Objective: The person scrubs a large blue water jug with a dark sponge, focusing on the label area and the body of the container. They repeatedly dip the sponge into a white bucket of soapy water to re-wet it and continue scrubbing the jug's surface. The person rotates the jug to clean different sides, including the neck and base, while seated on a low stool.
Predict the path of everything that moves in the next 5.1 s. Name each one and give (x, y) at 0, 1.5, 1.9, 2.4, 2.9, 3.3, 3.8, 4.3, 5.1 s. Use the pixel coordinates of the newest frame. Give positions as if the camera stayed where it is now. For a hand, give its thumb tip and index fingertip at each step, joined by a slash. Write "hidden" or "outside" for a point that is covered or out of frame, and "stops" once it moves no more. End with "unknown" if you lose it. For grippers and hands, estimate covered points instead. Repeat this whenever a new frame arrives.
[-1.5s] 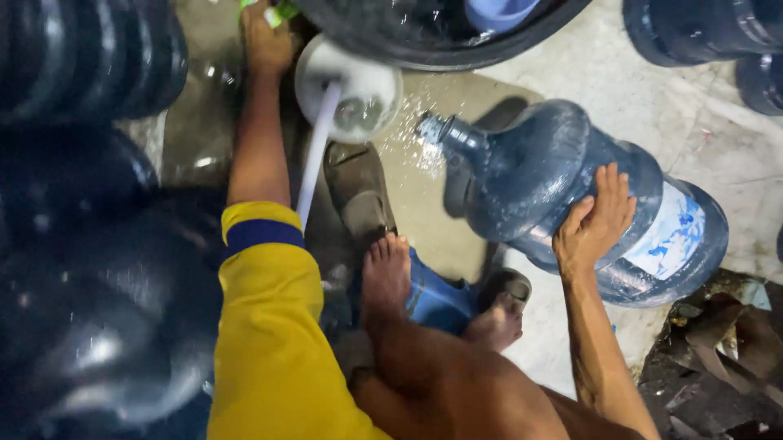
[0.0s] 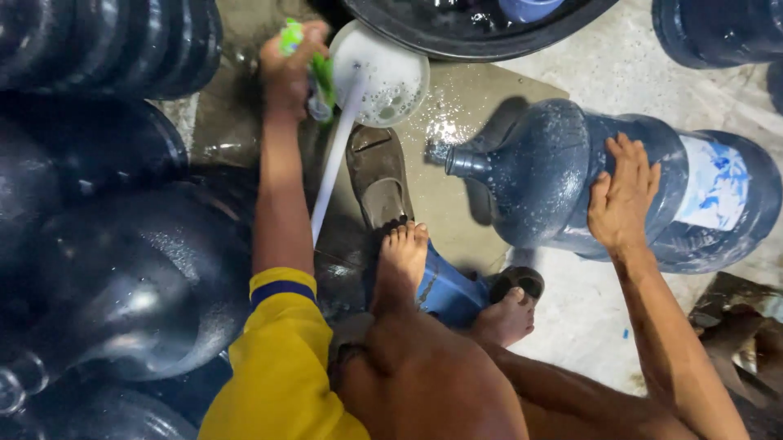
large blue water jug with white and blue label: (624, 189) (649, 192) (651, 193) (655, 195) (645, 193) (644, 192) (638, 193) (639, 190) (648, 188)
green dish soap packet: (312, 71) (341, 130) (342, 122) (333, 101) (303, 39) stops
left hand: (319, 35)/(320, 30) (380, 93)/(388, 63) (390, 88)/(382, 72) (349, 44)/(357, 68) (396, 88)/(391, 71) (395, 88)/(389, 82) (394, 89)/(392, 89) (402, 94)/(397, 93) (404, 93)/(394, 80)

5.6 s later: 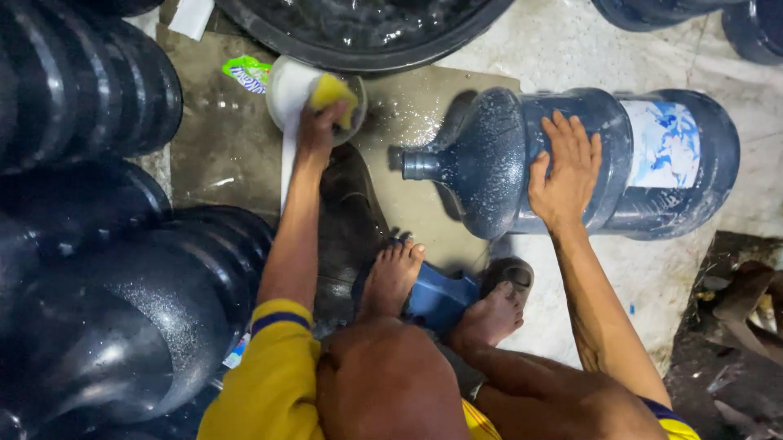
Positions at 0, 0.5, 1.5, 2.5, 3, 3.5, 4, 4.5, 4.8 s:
yellow sponge with dark scouring side: (334, 99) (507, 124) (518, 112) hidden hidden hidden hidden hidden hidden
left hand: (347, 106)/(346, 92) (518, 150)/(529, 132) (524, 132)/(530, 100) (363, 112)/(352, 89) (351, 113)/(354, 95) (326, 69)/(333, 72) (359, 97)/(343, 89) (368, 98)/(347, 97) (351, 110)/(340, 100)
right hand: (544, 150)/(542, 120) (554, 163)/(563, 129) (556, 156)/(560, 125) (554, 152)/(559, 122) (554, 152)/(561, 122) (555, 156)/(564, 124) (552, 157)/(561, 125) (558, 151)/(565, 122) (556, 147)/(564, 118)

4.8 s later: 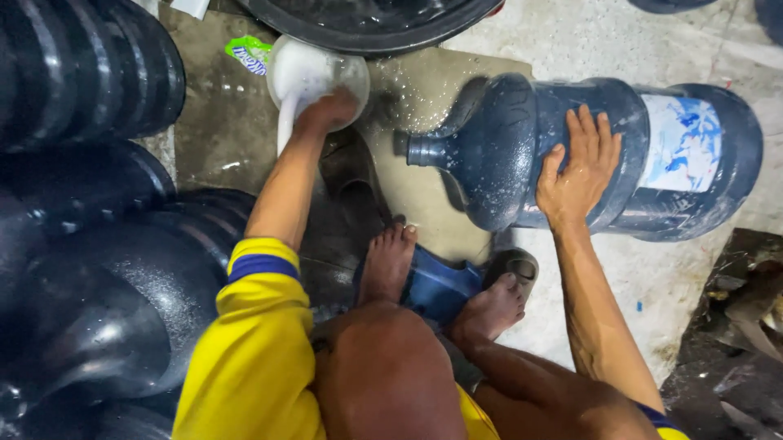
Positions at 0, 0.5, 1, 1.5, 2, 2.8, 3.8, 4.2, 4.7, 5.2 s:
large blue water jug with white and blue label: (602, 156) (609, 167) (614, 179) (620, 186) (620, 181) (623, 174) (638, 165) (637, 162) (641, 163) (624, 175)
yellow sponge with dark scouring side: hidden hidden hidden hidden hidden (333, 87) (328, 76) (344, 76) (350, 98) (513, 134)
left hand: (354, 101)/(343, 90) (330, 113)/(323, 103) (325, 106)/(318, 84) (324, 99)/(322, 105) (332, 94)/(327, 97) (337, 95)/(327, 102) (334, 106)/(332, 94) (340, 92)/(339, 95) (340, 96)/(349, 79) (532, 124)/(537, 81)
right hand: (558, 143)/(568, 112) (566, 148)/(572, 117) (569, 155)/(582, 123) (576, 157)/(587, 128) (579, 156)/(589, 126) (573, 153)/(579, 122) (581, 144)/(587, 114) (580, 143)/(584, 111) (584, 141)/(587, 111) (583, 146)/(584, 116)

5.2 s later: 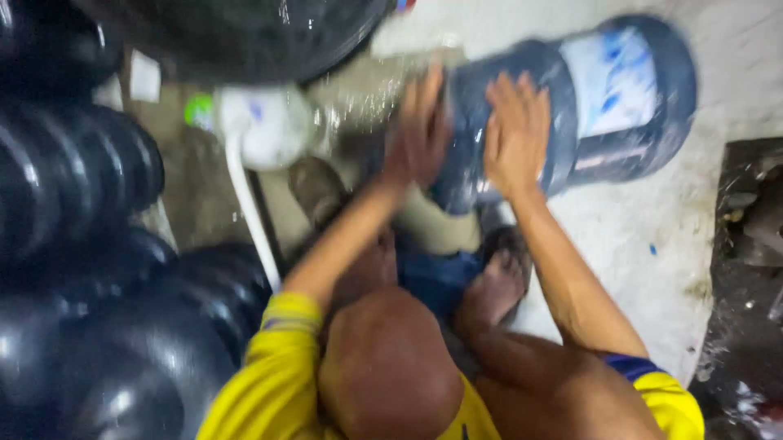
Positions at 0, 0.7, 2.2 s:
large blue water jug with white and blue label: (544, 120) (517, 101) (546, 100)
yellow sponge with dark scouring side: (434, 110) (435, 121) (435, 133)
left hand: (449, 95)/(439, 52) (466, 113)/(459, 65) (456, 128)/(429, 88)

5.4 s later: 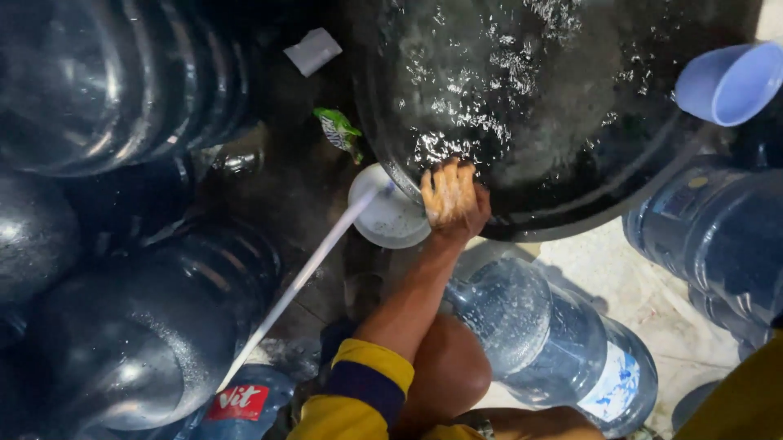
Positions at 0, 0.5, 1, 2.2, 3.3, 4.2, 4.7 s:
large blue water jug with white and blue label: (551, 342) (551, 342) (551, 342) (556, 388) (556, 388) (548, 392) (551, 393)
yellow sponge with dark scouring side: hidden hidden hidden (494, 262) (523, 344) (549, 354) (504, 287)
left hand: (475, 182)/(472, 170) (472, 181)/(469, 168) (480, 187)/(481, 171) (484, 273)/(481, 254) (534, 347)/(556, 337) (552, 364)/(561, 356) (506, 303)/(507, 273)

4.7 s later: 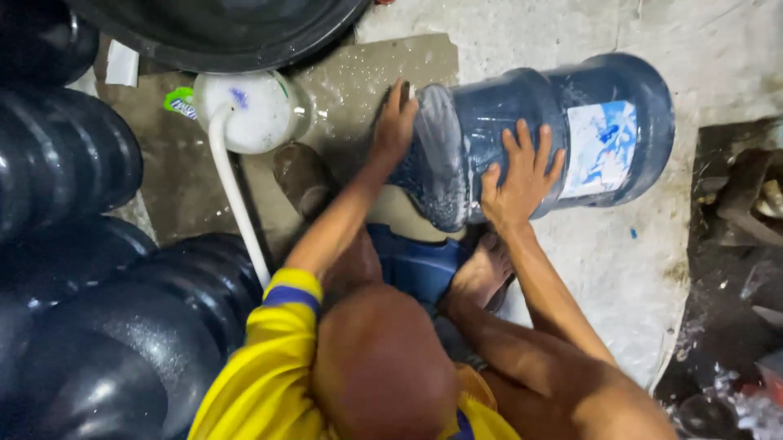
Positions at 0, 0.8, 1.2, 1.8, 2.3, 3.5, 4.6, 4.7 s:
large blue water jug with white and blue label: (529, 144) (549, 123) (544, 134) (552, 117) (549, 118) (537, 111) (545, 123) (545, 122)
yellow sponge with dark scouring side: (405, 98) (449, 63) (438, 76) (449, 161) (445, 177) (423, 64) (418, 155) (410, 168)
left hand: (414, 107)/(401, 86) (459, 90)/(439, 40) (453, 93)/(436, 49) (463, 169)/(448, 132) (458, 185)/(446, 154) (437, 87)/(413, 41) (434, 167)/(410, 129) (425, 182)/(399, 148)
right hand: (495, 162)/(504, 129) (497, 75)/(501, 55) (493, 75)/(498, 69) (498, 74)/(497, 56) (493, 81)/(493, 59) (498, 86)/(494, 66) stops

